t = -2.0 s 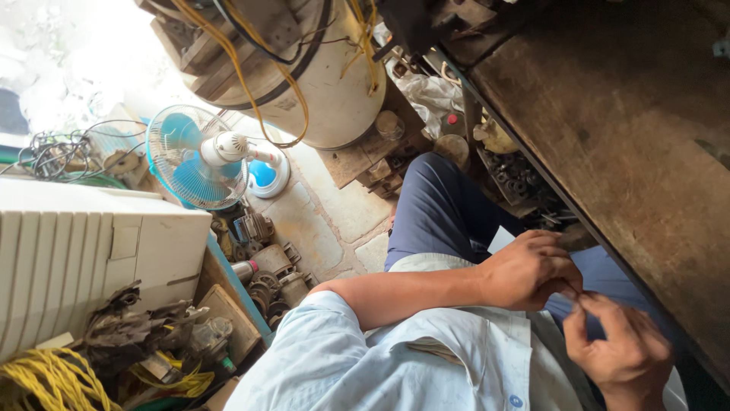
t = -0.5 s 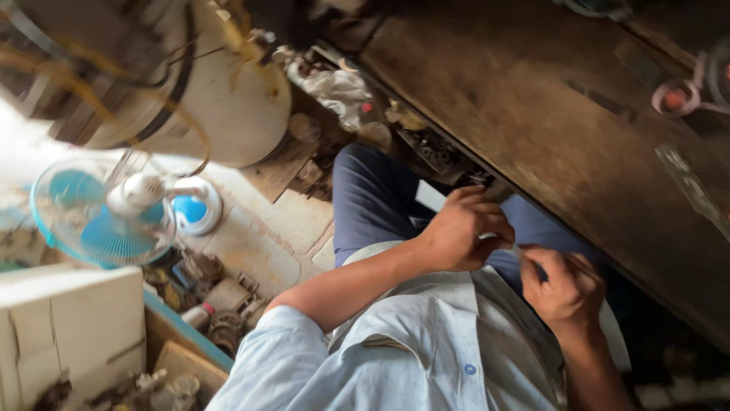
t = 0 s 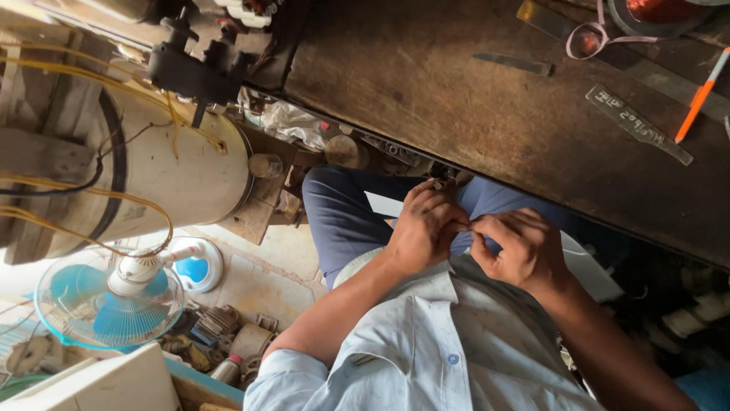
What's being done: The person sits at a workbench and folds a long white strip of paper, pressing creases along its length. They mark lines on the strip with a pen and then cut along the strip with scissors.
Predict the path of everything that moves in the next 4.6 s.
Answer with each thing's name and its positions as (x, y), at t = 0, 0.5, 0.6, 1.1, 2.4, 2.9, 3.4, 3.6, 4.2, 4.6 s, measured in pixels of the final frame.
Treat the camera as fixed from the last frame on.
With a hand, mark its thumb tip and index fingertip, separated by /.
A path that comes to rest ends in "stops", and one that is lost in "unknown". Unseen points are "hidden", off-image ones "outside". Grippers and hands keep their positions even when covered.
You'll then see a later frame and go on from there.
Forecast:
long white paper strip: (470, 228) (472, 236) (466, 236) (468, 242) (460, 237) (450, 228) (458, 229) (456, 226) (450, 236) (448, 241)
left hand: (464, 227)/(463, 223) (462, 235)/(462, 229) (464, 237)/(463, 229) (451, 235)/(458, 229) (447, 239)/(455, 234) (453, 235)/(454, 227) (455, 230)/(454, 226) (453, 230)/(456, 223) (450, 234)/(449, 229) (438, 242)/(451, 229)
right hand: (475, 228)/(479, 225) (481, 236)/(482, 233) (479, 236)/(479, 233) (471, 240)/(475, 236) (468, 241)/(472, 237) (474, 235)/(471, 229) (468, 233)/(469, 231) (469, 230)/(471, 227) (464, 241)/(465, 235) (465, 244)/(470, 244)

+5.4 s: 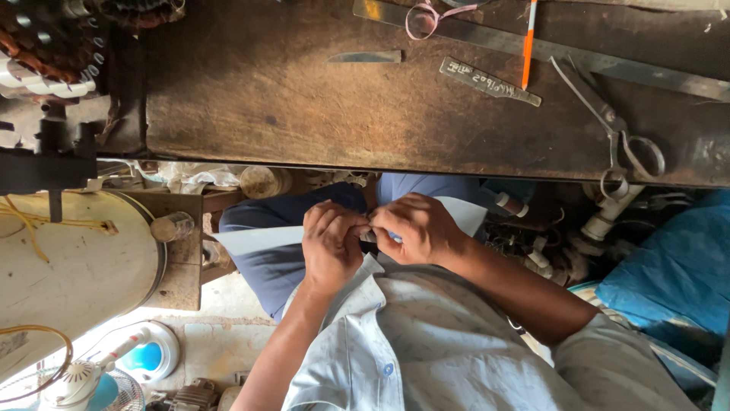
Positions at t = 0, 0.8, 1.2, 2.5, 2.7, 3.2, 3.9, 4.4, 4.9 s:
long white paper strip: (365, 235) (348, 229) (335, 223) (320, 202) (321, 212) (330, 207) (347, 228) (316, 226) (359, 231)
left hand: (360, 223)/(361, 221) (371, 226)/(367, 219) (355, 224)/(359, 220) (380, 218)/(381, 205) (386, 212)/(386, 203) (390, 210)/(392, 199) (380, 229)/(380, 219) (376, 228)/(379, 226) (389, 231)/(387, 223)
right hand: (379, 226)/(380, 223) (384, 224)/(380, 221) (375, 220)/(376, 216) (400, 197)/(403, 190) (405, 191)/(413, 192) (402, 193)/(412, 189) (394, 221)/(393, 221) (393, 226)/(394, 224) (403, 231)/(407, 230)

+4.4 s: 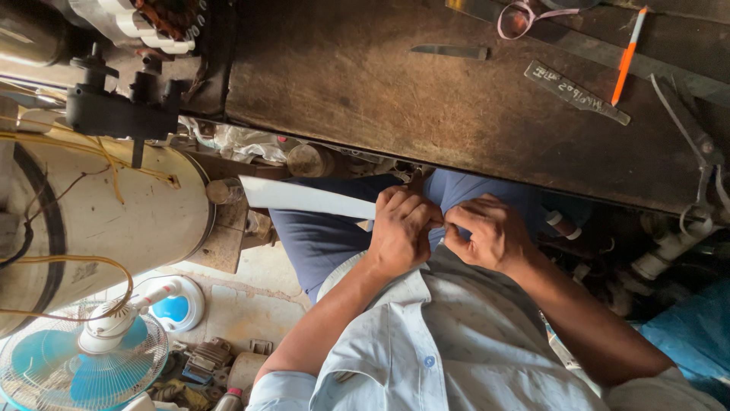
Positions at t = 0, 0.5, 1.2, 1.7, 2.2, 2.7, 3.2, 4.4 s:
long white paper strip: (372, 210) (414, 222) (376, 214) (399, 226) (367, 211) (356, 213) (363, 202) (373, 206)
left hand: (430, 222)/(436, 220) (442, 228)/(443, 219) (434, 224)/(438, 222) (415, 224)/(417, 220) (423, 225)/(429, 216) (427, 220)/(426, 213) (423, 216)/(428, 207) (447, 211)/(446, 201)
right hand: (449, 223)/(451, 221) (459, 229)/(465, 228) (457, 239)/(462, 233) (440, 233)/(444, 231) (443, 219)/(446, 216) (439, 216)/(441, 212) (441, 206)/(442, 201) (465, 200)/(470, 199)

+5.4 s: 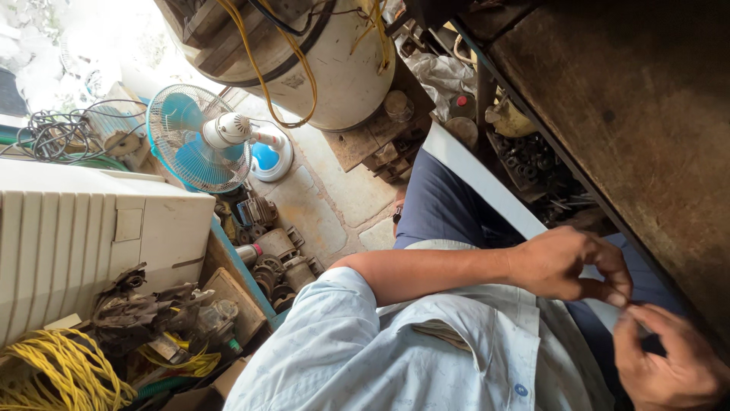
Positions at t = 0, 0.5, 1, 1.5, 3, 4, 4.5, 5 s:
long white paper strip: (536, 231) (547, 235) (548, 241) (539, 233) (551, 228) (556, 260) (614, 218) (607, 208)
left hand: (611, 304)/(619, 296) (616, 301)/(625, 293) (600, 306)/(624, 302) (608, 302)/(619, 294) (607, 290)/(620, 283) (571, 265)/(587, 235) unknown
right hand: (629, 315)/(636, 315) (635, 312)/(643, 311) (635, 314)/(642, 319) (632, 312)/(638, 313) (631, 299)/(638, 301) (673, 346)/(683, 343) (631, 391)/(650, 387) (707, 399)/(723, 391)

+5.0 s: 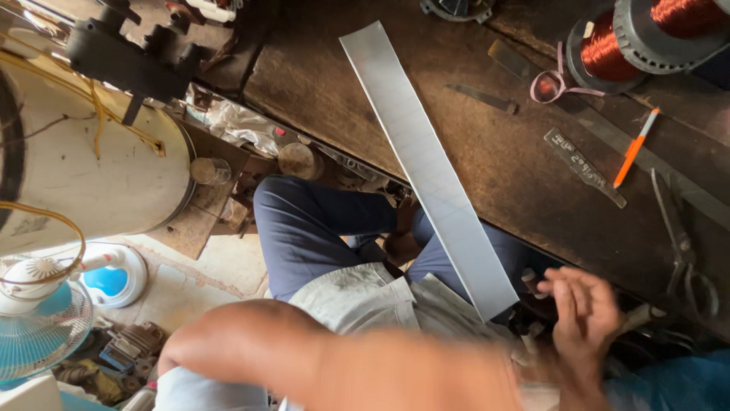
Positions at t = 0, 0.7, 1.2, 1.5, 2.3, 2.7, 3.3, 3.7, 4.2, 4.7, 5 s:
long white paper strip: (428, 174) (431, 178) (434, 173) (437, 169) (451, 151) (453, 144) (449, 156) (446, 162) (446, 152) (469, 201) (467, 209)
small metal knife blade: (482, 98) (482, 98) (482, 98) (465, 91) (442, 119) (448, 127) (447, 137) (432, 118) (414, 84) (439, 151) (431, 141)
right hand: (554, 281)/(560, 268) (523, 400)/(532, 383) (478, 105)/(483, 82) (481, 97)/(482, 79) (457, 112)/(460, 108) (459, 122)/(467, 115) (455, 136)/(465, 133) (442, 121)/(451, 117) (420, 83)/(425, 72) (445, 147)/(450, 138) (441, 134)/(453, 134)

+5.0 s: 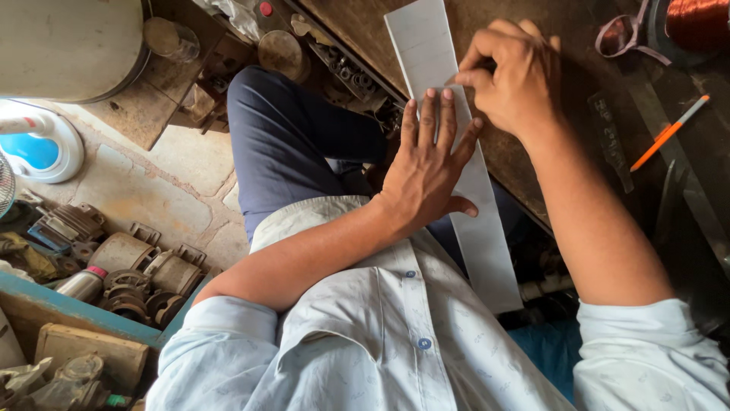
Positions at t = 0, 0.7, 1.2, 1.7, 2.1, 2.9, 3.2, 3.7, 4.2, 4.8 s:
long white paper strip: (461, 162) (457, 156) (459, 158) (458, 158) (459, 157) (439, 56) (445, 62) (447, 73) (453, 74) (457, 73)
small metal knife blade: (455, 80) (449, 42) (435, 9) (438, 12) (435, 9) outside (446, 5) (458, 27) (469, 66) (482, 68)
left hand: (474, 217)/(480, 119) (469, 219)/(478, 122) (468, 217)/(479, 121) (468, 216)/(480, 121) (469, 217)/(481, 122) (448, 95)/outside (448, 89)/outside (460, 87)/outside (469, 86)/outside (467, 94)/outside
right hand: (462, 72)/(475, 77) (448, 33)/(462, 27) outside outside/(442, 2) outside outside outside (453, 23)/(465, 19) (474, 58)/(484, 54) (489, 61)/(492, 65)

